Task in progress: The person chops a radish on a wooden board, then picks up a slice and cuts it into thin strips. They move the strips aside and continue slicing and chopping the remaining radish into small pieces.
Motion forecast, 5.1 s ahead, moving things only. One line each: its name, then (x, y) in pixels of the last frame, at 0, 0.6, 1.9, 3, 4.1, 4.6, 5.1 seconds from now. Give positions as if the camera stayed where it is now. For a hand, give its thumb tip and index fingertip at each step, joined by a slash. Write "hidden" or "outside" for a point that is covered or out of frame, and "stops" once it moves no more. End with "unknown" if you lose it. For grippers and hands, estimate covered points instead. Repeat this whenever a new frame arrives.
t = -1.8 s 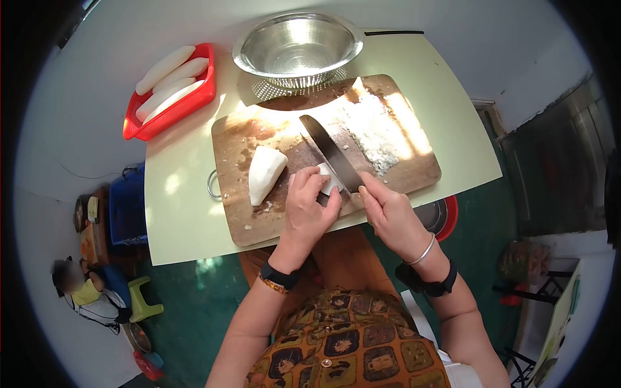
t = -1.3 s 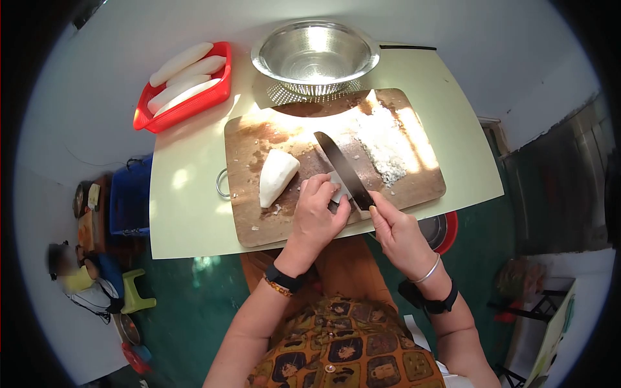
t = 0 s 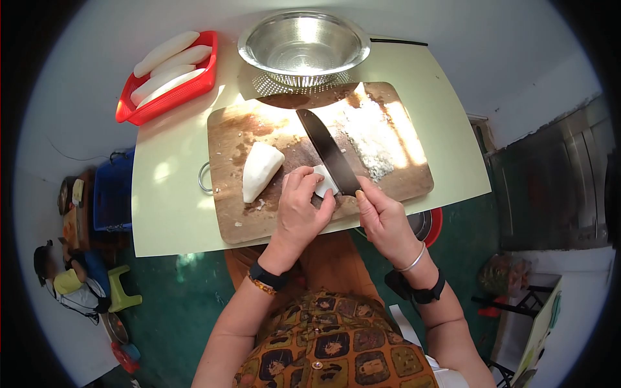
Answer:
black kitchen knife: (330, 154) (330, 162) (329, 163) (326, 155) (330, 141) (326, 158) (323, 162)
right hand: (359, 198)/(356, 181) (357, 205)/(353, 185) (357, 209)/(354, 186) (353, 198)/(351, 181) (353, 179)/(345, 168) (354, 198)/(350, 181) (348, 203)/(347, 182)

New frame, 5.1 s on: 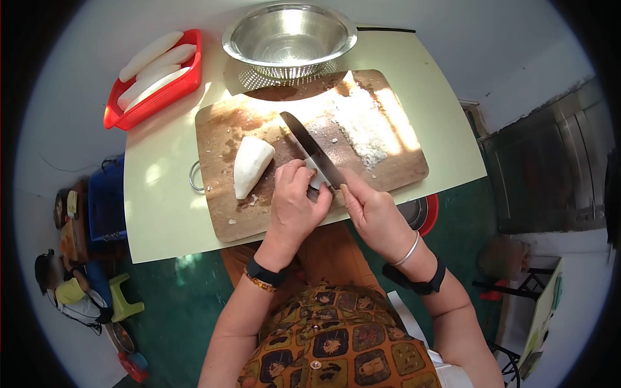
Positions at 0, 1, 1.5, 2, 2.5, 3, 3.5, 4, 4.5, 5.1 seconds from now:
black kitchen knife: (314, 152) (317, 151) (317, 155) (311, 134) (313, 150) (314, 151) (314, 158) (317, 136) (316, 151) (315, 158)
right hand: (343, 192)/(340, 171) (349, 189)/(344, 172) (348, 192)/(343, 175) (340, 172)/(336, 157) (346, 190)/(343, 172) (347, 192)/(341, 174) (346, 198)/(341, 176) (349, 174)/(340, 158) (351, 193)/(345, 174) (352, 196)/(347, 176)

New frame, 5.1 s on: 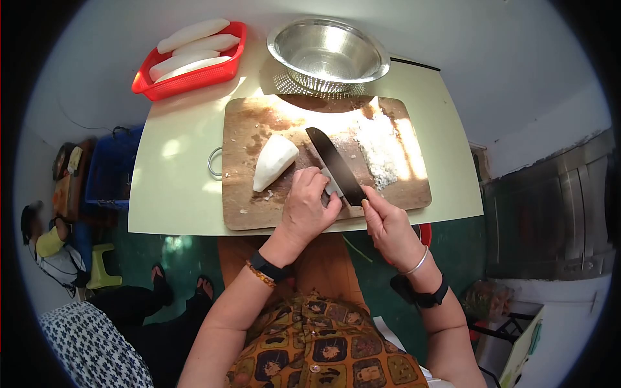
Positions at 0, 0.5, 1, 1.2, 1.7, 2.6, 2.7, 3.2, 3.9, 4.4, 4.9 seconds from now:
black kitchen knife: (337, 167) (350, 139) (338, 127) (343, 126) (354, 128) (348, 135) (345, 135) (345, 138) (369, 132) (376, 130) (377, 132)
small white radish chunk: (330, 184) (331, 185) (334, 191) (338, 192) (341, 190) (346, 192) stops
left hand: (332, 194)/(327, 182) (328, 186)/(324, 174) (321, 186)/(318, 176) (321, 184)/(319, 175) (321, 175)/(316, 166) (300, 129)/(341, 135) (300, 128)/(339, 136) (294, 130)/(331, 134) (329, 156)/(329, 157) (342, 151)/(336, 157) (340, 161)/(333, 169)
right hand: (364, 207)/(361, 189) (368, 183)/(362, 166) (363, 177)/(360, 157) (368, 173)/(363, 154) (374, 173)/(363, 175) (375, 170)/(362, 183) (374, 171)/(362, 185) (375, 171)/(362, 183) (384, 167)/(370, 175) (387, 165)/(374, 173) (388, 166)/(375, 173)

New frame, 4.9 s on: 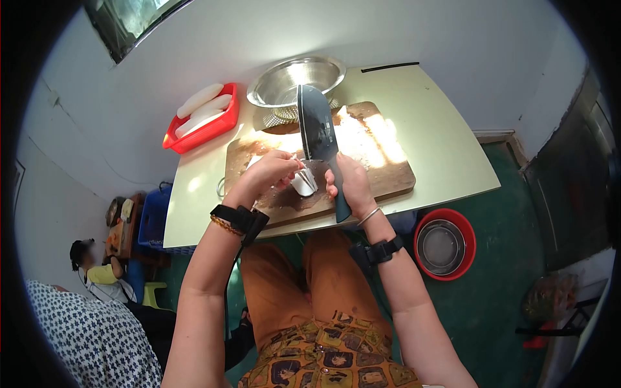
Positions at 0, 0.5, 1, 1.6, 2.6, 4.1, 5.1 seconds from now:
black kitchen knife: (317, 127) (317, 127) (317, 127) (320, 126) (316, 129) (302, 190) (304, 186)
small white radish chunk: (304, 183) (306, 184) (306, 184) (308, 184) (305, 185) (290, 190) (295, 193)
left hand: (301, 163)/(300, 172) (304, 174)/(306, 173) (303, 164)/(302, 161) (300, 167)/(302, 161) (321, 196)/(306, 182) (305, 197)/(293, 188) (303, 198)/(293, 190)

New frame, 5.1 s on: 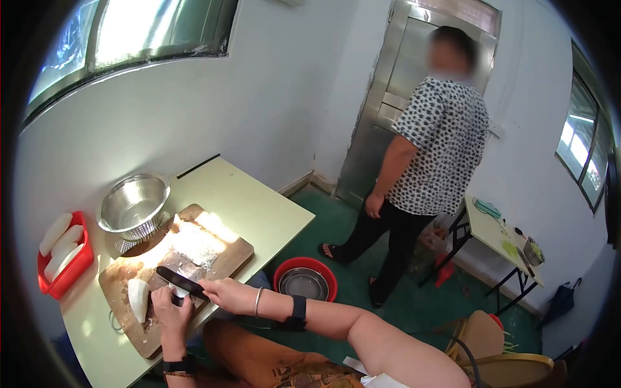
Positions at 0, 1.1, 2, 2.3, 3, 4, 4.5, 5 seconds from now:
black kitchen knife: (182, 283) (182, 292) (181, 289) (180, 292) (176, 295) (184, 265) (182, 269) (194, 282)
right hand: (208, 295)/(198, 285) (211, 302)/(201, 293) (210, 298)/(203, 292) (209, 300)/(201, 294) (200, 298)/(203, 300) (204, 274)/(198, 272) (203, 276)/(194, 270) (201, 281)/(194, 276)

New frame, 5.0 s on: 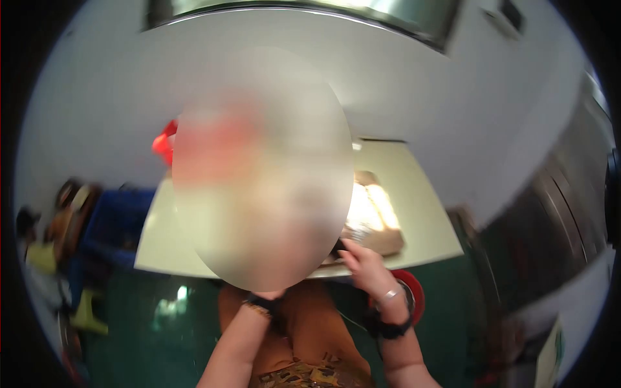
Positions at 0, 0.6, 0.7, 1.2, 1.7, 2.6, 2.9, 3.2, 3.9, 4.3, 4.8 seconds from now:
black kitchen knife: (337, 249) (318, 234) (318, 233) (314, 228) (394, 125) (333, 225) (323, 226) (323, 227) (314, 233) (333, 235) (321, 232)
right hand: (344, 253)/(341, 243) (337, 254)/(334, 244) (338, 253)/(336, 244) (337, 250)/(336, 250) (416, 178)/(416, 157) (352, 254)/(348, 239) (344, 251)/(343, 237) (345, 251)/(342, 239) (336, 255)/(333, 252) (347, 257)/(343, 250) (341, 260)/(343, 259)

